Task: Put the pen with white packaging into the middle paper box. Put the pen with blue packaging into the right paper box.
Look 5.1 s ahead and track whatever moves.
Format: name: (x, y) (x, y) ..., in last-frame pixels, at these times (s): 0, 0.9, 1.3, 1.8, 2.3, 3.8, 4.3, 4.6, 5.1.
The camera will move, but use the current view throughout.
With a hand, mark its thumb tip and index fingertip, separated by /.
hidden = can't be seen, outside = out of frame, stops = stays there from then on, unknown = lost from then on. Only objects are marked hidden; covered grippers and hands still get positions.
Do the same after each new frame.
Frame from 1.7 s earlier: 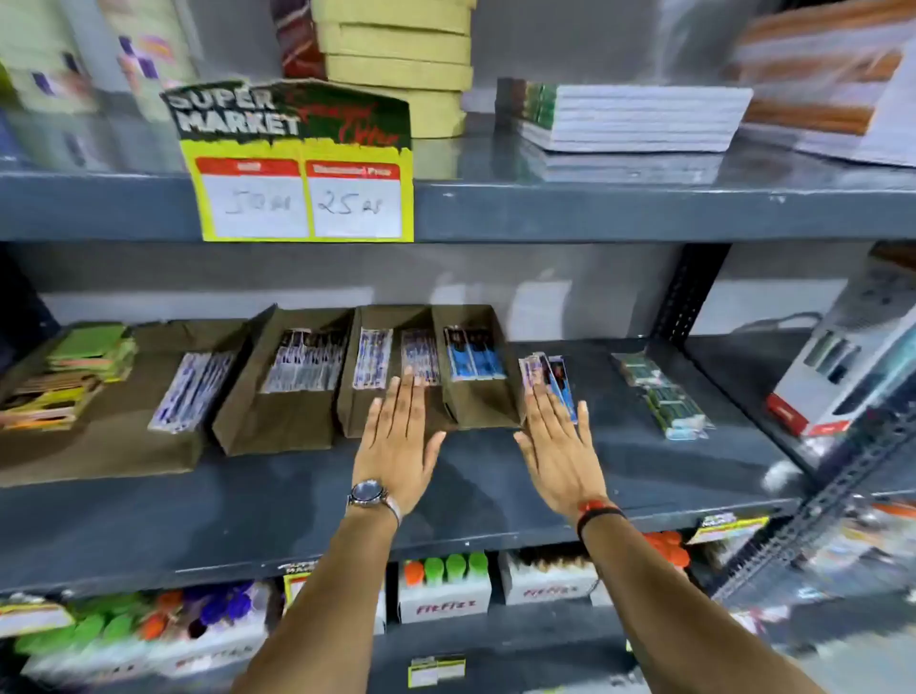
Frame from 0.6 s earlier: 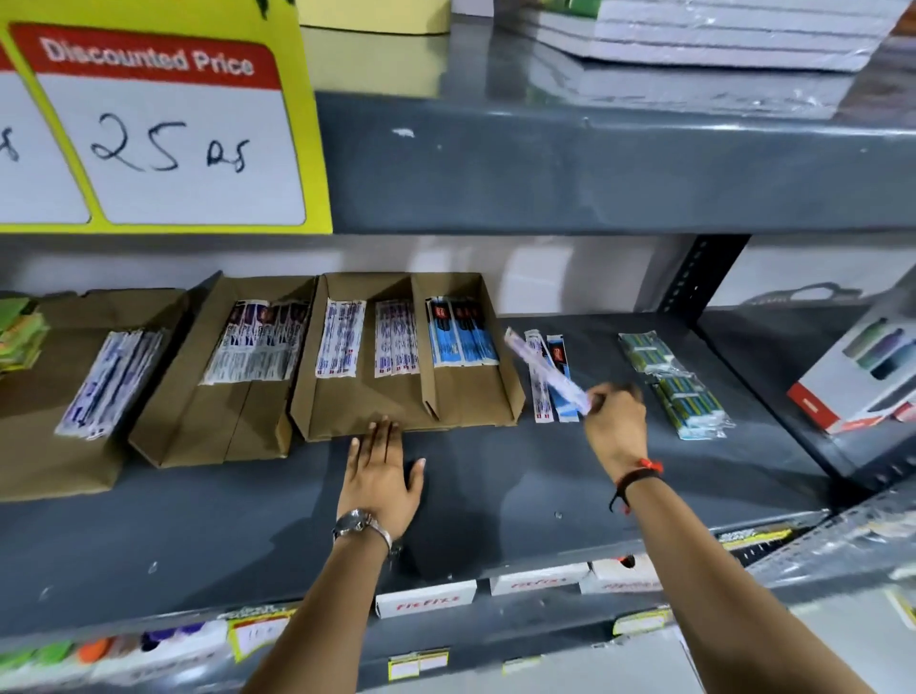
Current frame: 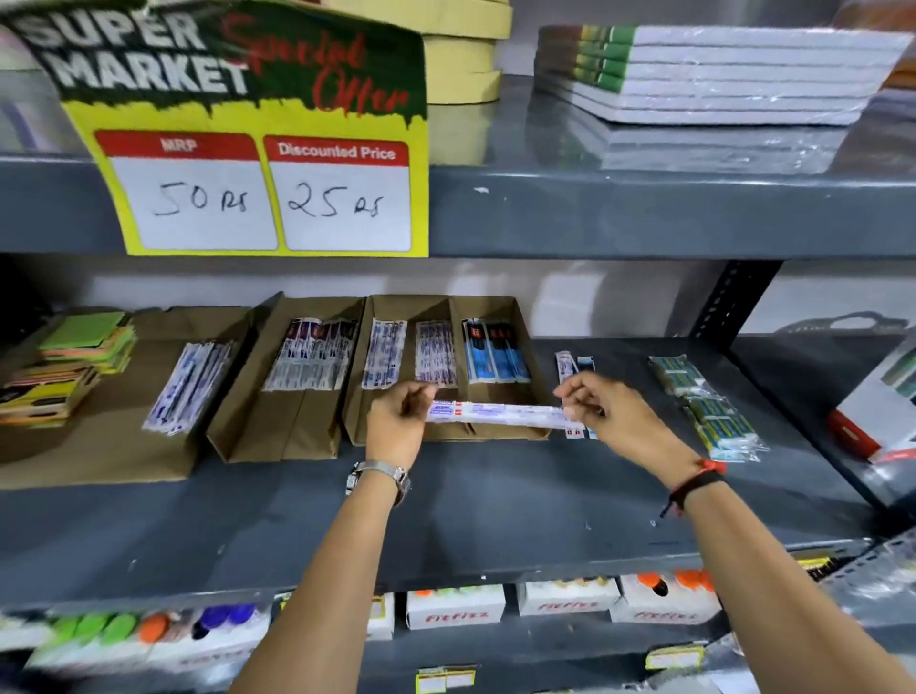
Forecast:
pen in white packaging: (498, 415) (407, 354) hidden hidden hidden hidden hidden hidden hidden
pen in white packaging: (568, 391) (568, 391) (568, 391) (568, 391) (579, 370) (469, 366) (411, 322) (428, 342) hidden
left hand: (429, 388)/(434, 389) (402, 475)/(386, 429) (401, 475)/(385, 427) (404, 475)/(385, 431) stops
right hand: (568, 407)/(550, 402) (414, 371)/(410, 366) (427, 360)/(418, 349) (579, 415)/(593, 427) (612, 416)/(602, 413) (492, 378)/(483, 366) (424, 336)/(418, 327) (433, 359)/(418, 354) (585, 429)/(599, 430)

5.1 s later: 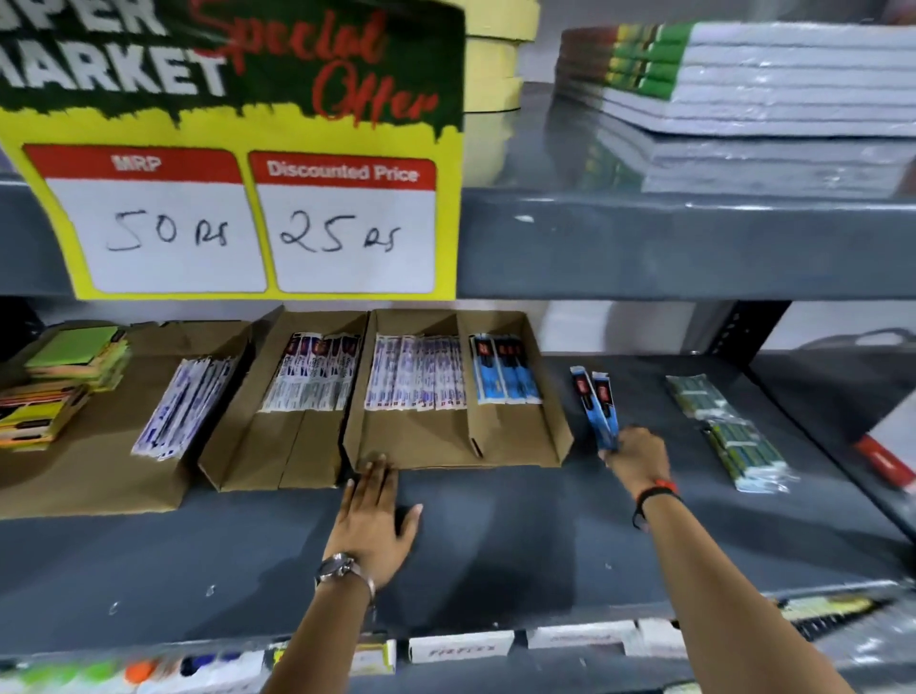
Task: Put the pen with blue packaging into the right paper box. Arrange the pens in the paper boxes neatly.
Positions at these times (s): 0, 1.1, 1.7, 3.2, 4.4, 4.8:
pen in blue packaging: (593, 409) (541, 428) (519, 356) hidden hidden hidden
pen in blue packaging: (608, 411) (608, 411) (608, 411) (544, 424) (528, 369) hidden
left hand: (417, 507)/(390, 454) (457, 394)/(467, 403) (491, 486)/(454, 442) (468, 403)/(475, 427) (466, 438)/(427, 415) (503, 398)/(496, 387)
right hand: (602, 455)/(616, 455) (606, 436)/(606, 429) (539, 388)/(526, 375) (607, 428)/(602, 417) (542, 376)/(527, 366) (515, 398)/(512, 389)

